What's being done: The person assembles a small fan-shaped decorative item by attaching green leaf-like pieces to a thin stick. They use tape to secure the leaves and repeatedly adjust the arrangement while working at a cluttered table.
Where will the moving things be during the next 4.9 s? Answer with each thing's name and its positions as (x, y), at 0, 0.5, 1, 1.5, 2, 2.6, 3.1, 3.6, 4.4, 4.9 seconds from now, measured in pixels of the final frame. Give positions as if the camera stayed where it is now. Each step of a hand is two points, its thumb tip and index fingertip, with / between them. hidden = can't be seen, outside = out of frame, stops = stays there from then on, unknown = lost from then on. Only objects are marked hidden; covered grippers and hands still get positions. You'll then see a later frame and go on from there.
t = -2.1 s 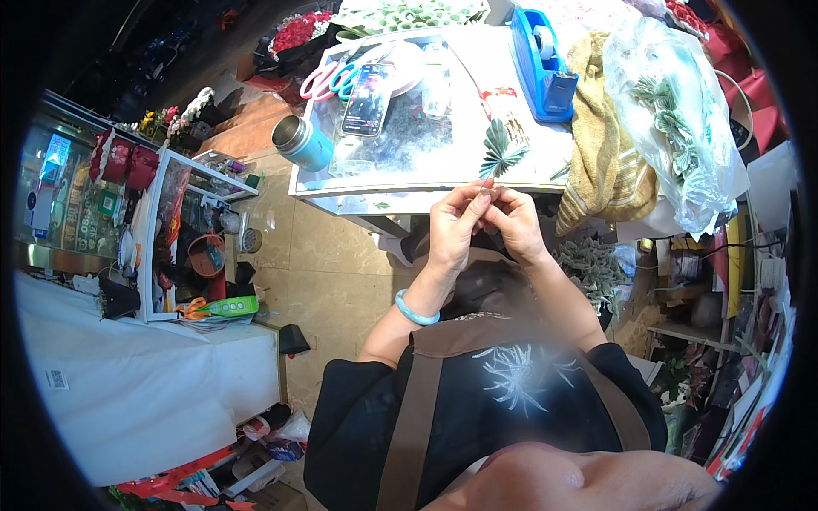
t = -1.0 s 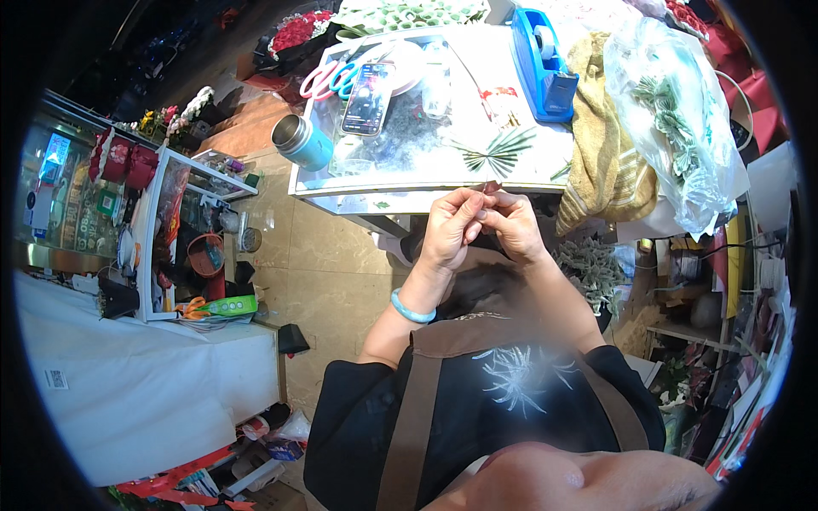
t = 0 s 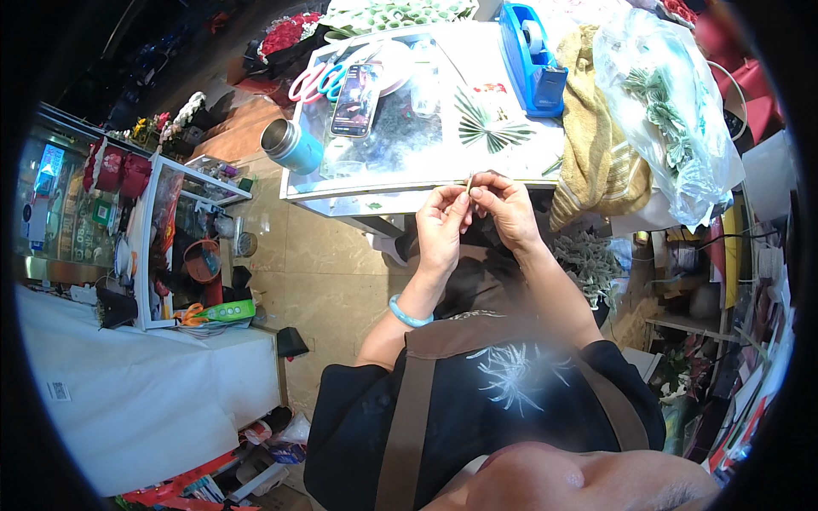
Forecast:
green pleated fan decoration on a thin stick: (487, 135) (492, 141) (501, 139) (498, 137) (501, 138) (494, 134) (485, 137) (484, 139) (472, 141) (465, 137)
left hand: (465, 196)/(465, 192) (468, 196)/(470, 194) (473, 199)/(473, 193) (474, 199)/(473, 191) (478, 199)/(479, 192) (472, 186)/(475, 179) (468, 186)/(473, 173) (463, 186)/(470, 172) (471, 190)/(474, 177) (454, 152)/(459, 145)
right hand: (477, 191)/(473, 184) (478, 188)/(479, 189) (481, 189)/(481, 186) (483, 190)/(481, 185) (496, 175)/(492, 164) (488, 174)/(482, 169) (481, 163)/(474, 161) (478, 170)/(469, 161) (491, 150)/(487, 145) (483, 147)/(482, 146)

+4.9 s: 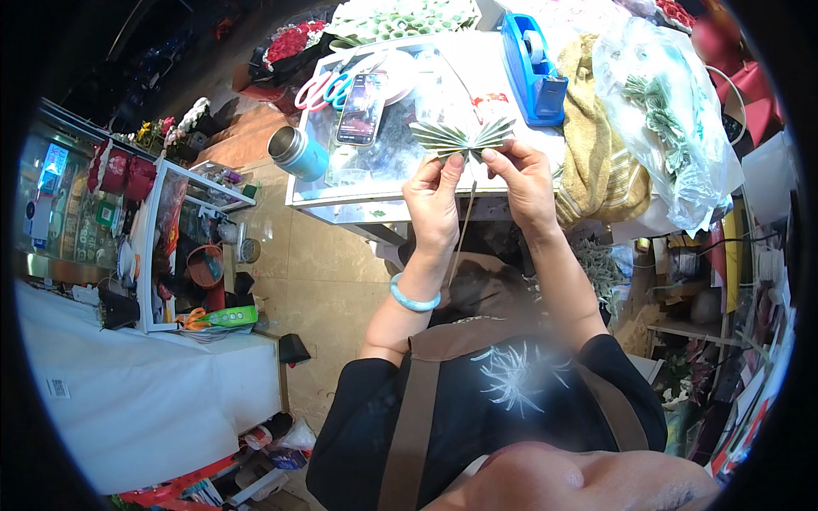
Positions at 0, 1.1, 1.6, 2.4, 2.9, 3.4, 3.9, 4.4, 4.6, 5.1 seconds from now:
green pleated fan decoration on a thin stick: (468, 146) (477, 155) (471, 158) (462, 165) (461, 165) (460, 170) (464, 160) (452, 152) stops
left hand: (457, 160)/(462, 154) (479, 165)/(480, 156) (480, 166)/(478, 150) (473, 171)/(459, 155) (475, 172)/(462, 157) (471, 179)/(458, 162) (463, 171)/(459, 157) (444, 160)/(446, 156) (446, 160)/(447, 154) (447, 159)/(447, 161)
right hand: (486, 155)/(484, 154) (492, 171)/(484, 161) (491, 163)/(485, 146) (485, 165)/(476, 153) (486, 169)/(475, 155) (482, 174)/(476, 168) (485, 162)/(480, 158) (473, 162)/(474, 166) (468, 165)/(469, 172) (460, 165)/(463, 171)

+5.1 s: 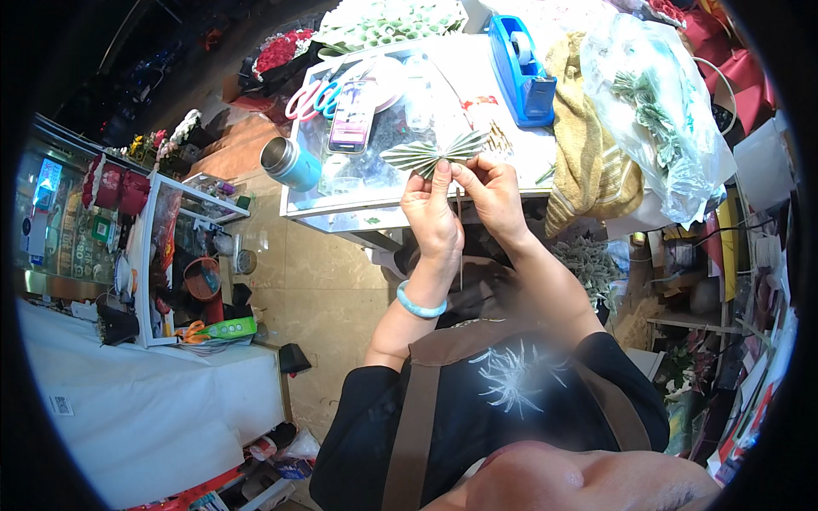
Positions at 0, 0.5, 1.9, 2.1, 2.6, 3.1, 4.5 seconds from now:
green pleated fan decoration on a thin stick: (440, 155) (446, 155) (405, 153) (404, 154) (408, 162) (589, 185) (651, 223)
left hand: (439, 164)/(439, 166) (451, 167)/(446, 160) (431, 176)/(436, 173) (428, 180)/(431, 175) (434, 190)/(435, 183) (358, 147)/(351, 131) (345, 106)/(324, 78)
right hand: (452, 169)/(455, 176) (479, 139)/(471, 147) (459, 202)/(452, 209) (459, 206)/(451, 214) (461, 218)/(450, 224) (579, 248)/(576, 235) (614, 259)/(616, 261)

